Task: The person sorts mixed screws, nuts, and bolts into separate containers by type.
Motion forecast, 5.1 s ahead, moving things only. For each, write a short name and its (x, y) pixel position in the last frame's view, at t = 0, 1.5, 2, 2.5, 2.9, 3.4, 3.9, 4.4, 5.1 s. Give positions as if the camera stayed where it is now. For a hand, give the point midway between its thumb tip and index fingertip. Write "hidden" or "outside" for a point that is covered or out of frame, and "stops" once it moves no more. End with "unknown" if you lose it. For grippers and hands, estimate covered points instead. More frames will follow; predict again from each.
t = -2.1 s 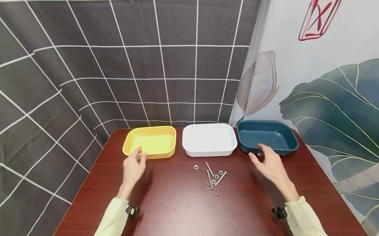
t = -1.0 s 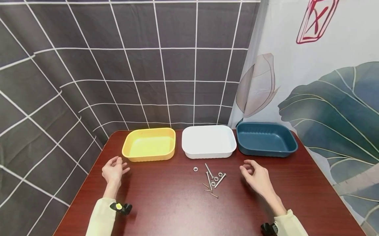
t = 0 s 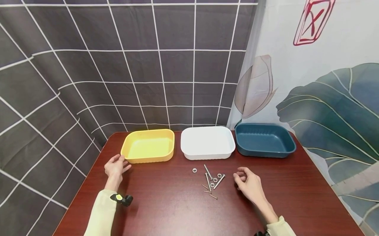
long silver bolt: (219, 182) (219, 182) (219, 182) (219, 182) (220, 183) (220, 185) (221, 185) (212, 167) (180, 149)
right hand: (239, 173) (227, 177) (224, 180) (223, 179) (223, 181) (223, 186) (223, 188) (215, 169) (185, 151)

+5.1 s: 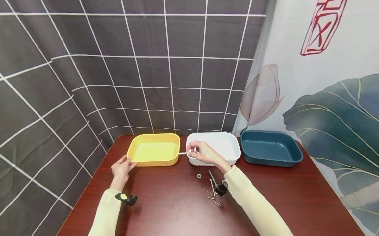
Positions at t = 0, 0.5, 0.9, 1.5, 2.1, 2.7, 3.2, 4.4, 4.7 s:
long silver bolt: (186, 153) (170, 151) (163, 151) hidden hidden hidden hidden hidden hidden
right hand: (190, 155) (173, 152) (168, 151) (182, 146) (205, 153) (215, 167) (219, 174) (217, 178) (216, 178)

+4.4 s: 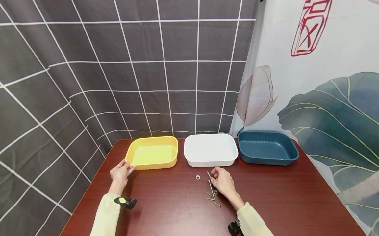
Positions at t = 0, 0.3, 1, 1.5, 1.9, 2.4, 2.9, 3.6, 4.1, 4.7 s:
long silver bolt: (210, 176) (210, 176) (211, 175) (208, 168) (200, 160) (182, 151) (174, 149) (161, 150) (160, 151) (156, 161)
right hand: (215, 178) (214, 179) (215, 179) (213, 172) (205, 163) (187, 154) (178, 152) (165, 153) stops

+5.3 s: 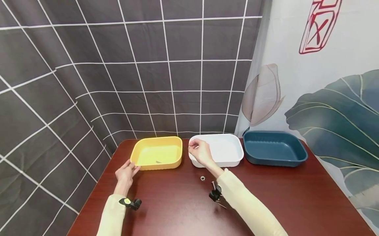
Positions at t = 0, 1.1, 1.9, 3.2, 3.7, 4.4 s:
long silver bolt: (214, 187) (214, 187) (214, 187) (214, 187) (214, 187) (211, 173)
right hand: (193, 149) (219, 178) (217, 187) (216, 188) (217, 188) (214, 174)

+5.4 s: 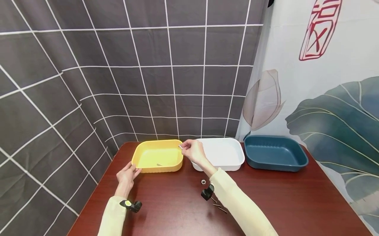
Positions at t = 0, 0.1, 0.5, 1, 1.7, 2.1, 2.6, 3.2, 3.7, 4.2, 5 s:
long silver bolt: (182, 148) (179, 148) (174, 149) (171, 149) (173, 160) (173, 160) (173, 160) hidden hidden hidden hidden
left hand: (135, 164) (135, 164) (135, 164) (135, 164) (135, 165) (135, 165) (133, 166) (140, 165) (163, 166) (179, 164) (192, 162)
right hand: (185, 150) (183, 149) (177, 150) (174, 152) (177, 151) (191, 149) (208, 154) (216, 160) (222, 166) (225, 174) (222, 180)

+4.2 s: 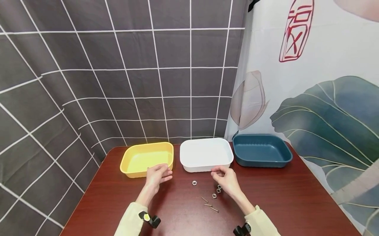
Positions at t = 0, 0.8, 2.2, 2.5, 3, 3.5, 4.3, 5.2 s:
silver hex nut: (194, 183) (194, 183) (194, 183) (194, 183) (194, 183) (194, 183) (195, 184) (206, 168)
left hand: (169, 166) (182, 164) (185, 163) stops
right hand: (214, 173) (212, 179) (201, 182) (200, 182) (198, 182) (196, 184) (198, 186) (208, 169)

